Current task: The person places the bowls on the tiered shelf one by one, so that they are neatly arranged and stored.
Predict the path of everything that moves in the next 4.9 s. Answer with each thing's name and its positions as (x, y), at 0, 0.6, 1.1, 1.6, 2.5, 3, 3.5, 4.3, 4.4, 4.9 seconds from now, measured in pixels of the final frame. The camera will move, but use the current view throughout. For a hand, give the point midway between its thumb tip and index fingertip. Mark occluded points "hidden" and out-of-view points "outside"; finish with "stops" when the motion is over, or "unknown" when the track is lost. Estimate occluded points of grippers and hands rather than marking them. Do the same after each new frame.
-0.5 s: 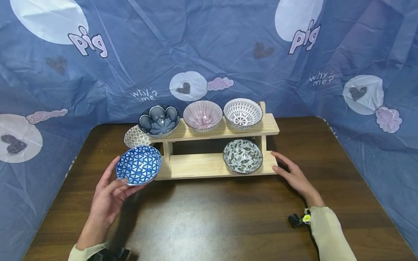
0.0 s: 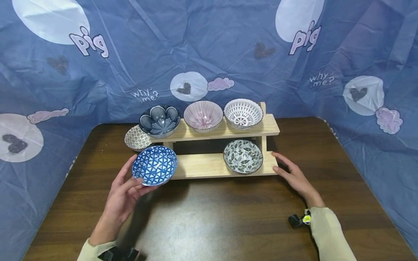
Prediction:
blue triangle-patterned bowl: (155, 166) (174, 164) (186, 162) (194, 162) (202, 159) stops
left hand: (141, 164) (161, 162) (172, 161) (179, 160) (187, 158) (186, 157) (181, 158) (151, 161) (147, 161) (133, 160)

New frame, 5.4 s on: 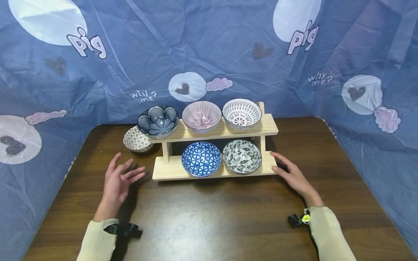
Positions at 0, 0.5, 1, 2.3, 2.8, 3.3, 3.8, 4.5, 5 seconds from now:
cream bowl with dark checkered pattern: (137, 138) (137, 138) (137, 138) (138, 139) (137, 139) (132, 143) (128, 150) (125, 159) (130, 164)
left hand: (127, 156) (128, 153) (128, 148) (131, 142) (131, 142) (124, 147) (119, 152) (115, 161) (119, 167)

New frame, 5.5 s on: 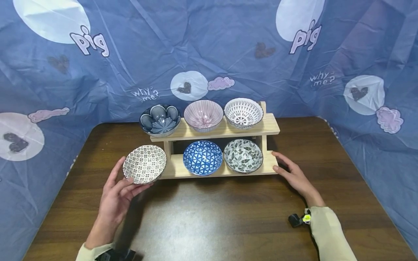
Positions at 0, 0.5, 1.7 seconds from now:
cream bowl with dark checkered pattern: (144, 165) (157, 164) (161, 162)
left hand: (130, 165) (143, 165) (148, 163)

